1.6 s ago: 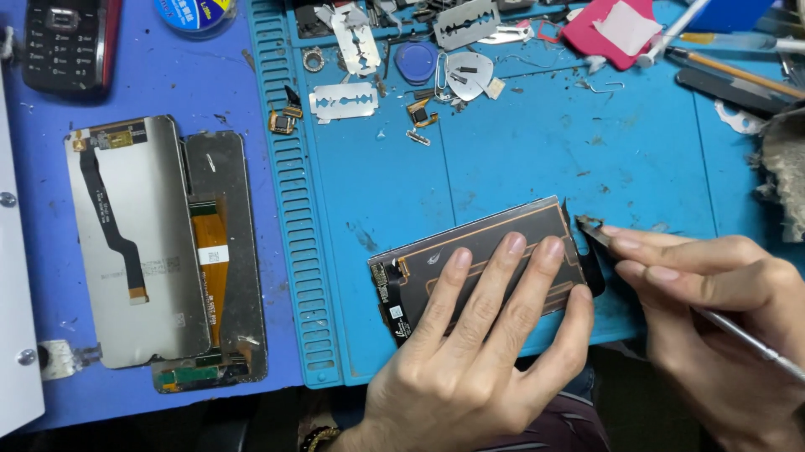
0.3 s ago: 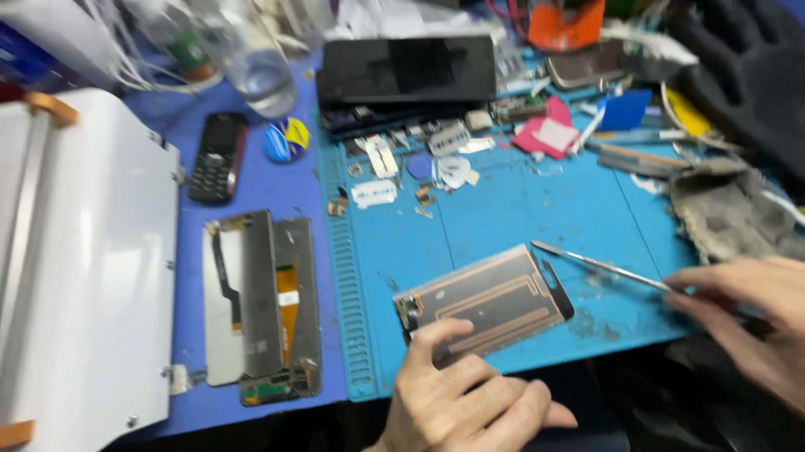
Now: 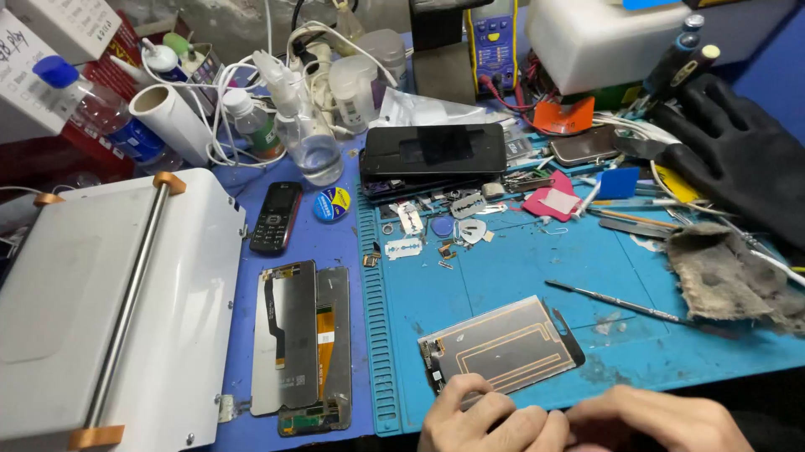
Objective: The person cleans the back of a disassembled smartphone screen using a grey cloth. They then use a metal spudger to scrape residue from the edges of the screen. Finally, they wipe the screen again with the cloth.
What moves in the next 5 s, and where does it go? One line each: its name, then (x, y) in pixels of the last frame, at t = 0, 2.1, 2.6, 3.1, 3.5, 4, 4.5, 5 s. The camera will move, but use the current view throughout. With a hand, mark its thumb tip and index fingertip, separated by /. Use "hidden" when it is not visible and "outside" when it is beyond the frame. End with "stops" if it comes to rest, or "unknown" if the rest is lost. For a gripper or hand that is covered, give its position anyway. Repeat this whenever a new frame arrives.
grey cloth: (729, 276) (729, 276) (722, 251) (684, 375) (605, 391) (555, 348) (571, 355) (647, 327)
left hand: (562, 405)/(548, 429) (556, 366)/(516, 284) (558, 360)/(534, 274) (633, 443)/(617, 300) (606, 371)/(580, 369) (531, 307)/(527, 306) (557, 320)/(536, 310) (667, 387)/(707, 366)
right hand: (577, 440)/(573, 424) outside (706, 209)/(710, 189) (690, 342)/(646, 323) (610, 382)/(593, 345) (582, 306)/(579, 321) (607, 320)/(565, 323) (710, 327)/(640, 335)

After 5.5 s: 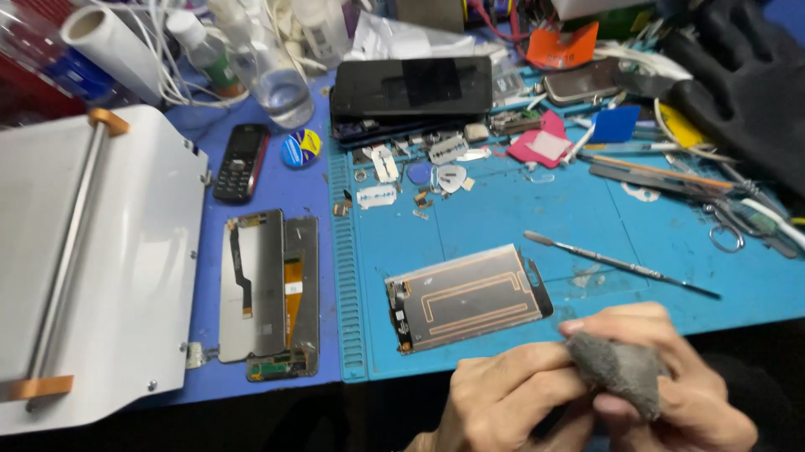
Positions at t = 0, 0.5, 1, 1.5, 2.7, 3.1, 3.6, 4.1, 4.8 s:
grey cloth: (614, 370) (579, 288) (523, 272) (515, 257) (540, 279) (526, 264) (529, 268) (529, 274) (550, 312)
left hand: (590, 396)/(600, 373) (544, 376)/(516, 287) (503, 314)/(516, 298) stops
right hand: (611, 402)/(597, 387) (600, 326)/(591, 287) (559, 314)/(540, 289) (553, 307)/(536, 283) (576, 302)/(549, 289) (561, 302)/(546, 289) (566, 311)/(546, 298) (571, 328)/(545, 297) (573, 336)/(552, 318)

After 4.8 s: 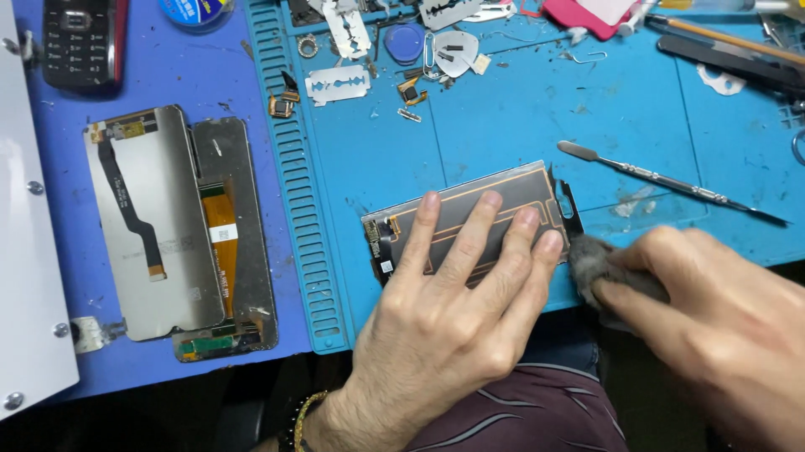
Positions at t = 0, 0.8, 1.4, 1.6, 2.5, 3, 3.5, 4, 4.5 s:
grey cloth: (606, 272) (591, 216) (571, 175) (575, 180) (592, 228) (594, 229) (599, 248) (586, 227) (579, 211)
right hand: (611, 285)/(583, 260) (594, 232)/(578, 216) (589, 221)/(591, 219) (592, 223)/(589, 219) (608, 259)/(594, 239) (610, 253)/(603, 251) (623, 276)/(598, 263) (618, 272)/(608, 268) (611, 268)/(599, 254)

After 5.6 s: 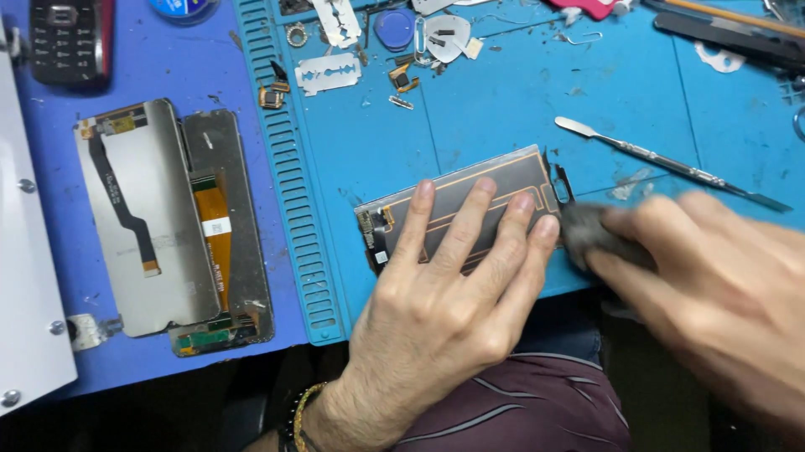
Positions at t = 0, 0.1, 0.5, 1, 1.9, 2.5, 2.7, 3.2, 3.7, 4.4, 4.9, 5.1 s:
grey cloth: (597, 236) (577, 203) (593, 253) (596, 254) (635, 256) (596, 250) (573, 207) (595, 212) (590, 202) (558, 158) (555, 161) (592, 244)
left hand: (528, 255)/(547, 225) (526, 256)/(547, 226) (522, 254)/(540, 225) (522, 251)/(543, 226) (515, 249)/(537, 229) (519, 257)/(535, 229) (517, 258)/(532, 231) (512, 255)/(526, 234) (507, 255)/(523, 230) (505, 260)/(520, 231) (504, 261)/(522, 232) (511, 259)/(524, 235)
right hand: (616, 252)/(592, 237) (612, 248)/(584, 226) (614, 273)/(586, 239) (613, 277)/(589, 247) (630, 276)/(637, 242) (606, 268)/(602, 256) (597, 230)/(584, 225) (616, 248)/(591, 234) (597, 245)/(579, 221) (560, 193)/(560, 184) (557, 183)/(571, 195) (600, 283)/(594, 243)

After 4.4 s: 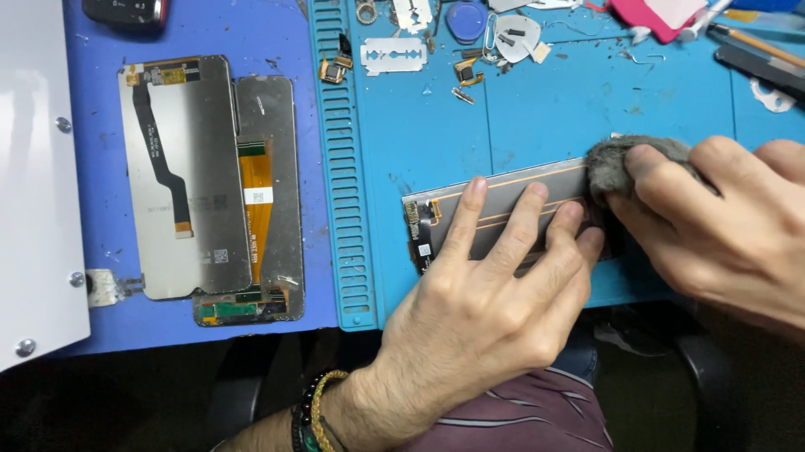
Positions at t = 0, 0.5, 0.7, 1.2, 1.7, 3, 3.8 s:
grey cloth: (631, 168) (629, 171) (653, 261) (663, 236) (653, 225) (640, 193) (621, 186)
right hand: (629, 205)/(626, 196) (631, 194)/(639, 208) (656, 301)/(655, 260) (660, 278)/(645, 254) (665, 256)/(646, 240) (635, 233)/(631, 215) (638, 213)/(631, 220)

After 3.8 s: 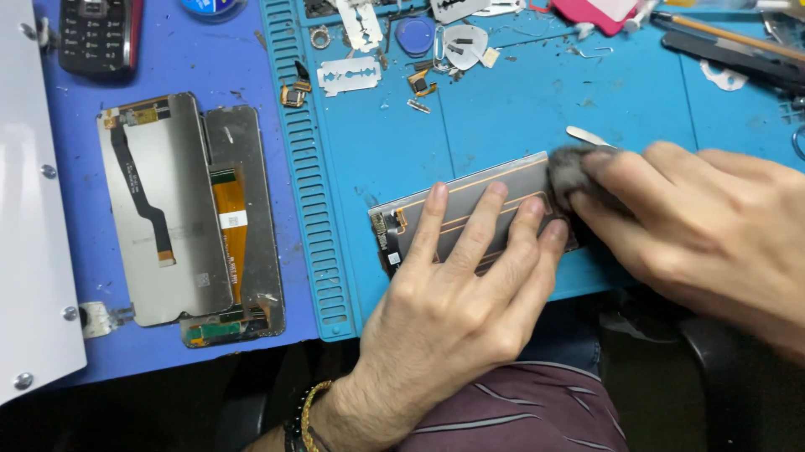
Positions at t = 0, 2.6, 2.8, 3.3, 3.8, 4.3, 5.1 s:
grey cloth: (584, 176) (773, 436) (721, 226) (712, 282) (776, 399) (628, 419) (138, 350)
left hand: (544, 259)/(562, 231) (556, 272)/(591, 245) (557, 281)/(599, 251) (584, 302)/(619, 273) (601, 371)/(615, 267) (517, 432)/(622, 307) unknown
right hand: (601, 200)/(596, 207) (757, 434)/(784, 405) (725, 258)/(679, 235) (724, 310)/(717, 320) outside/(726, 402) (743, 363)/(684, 388) unknown

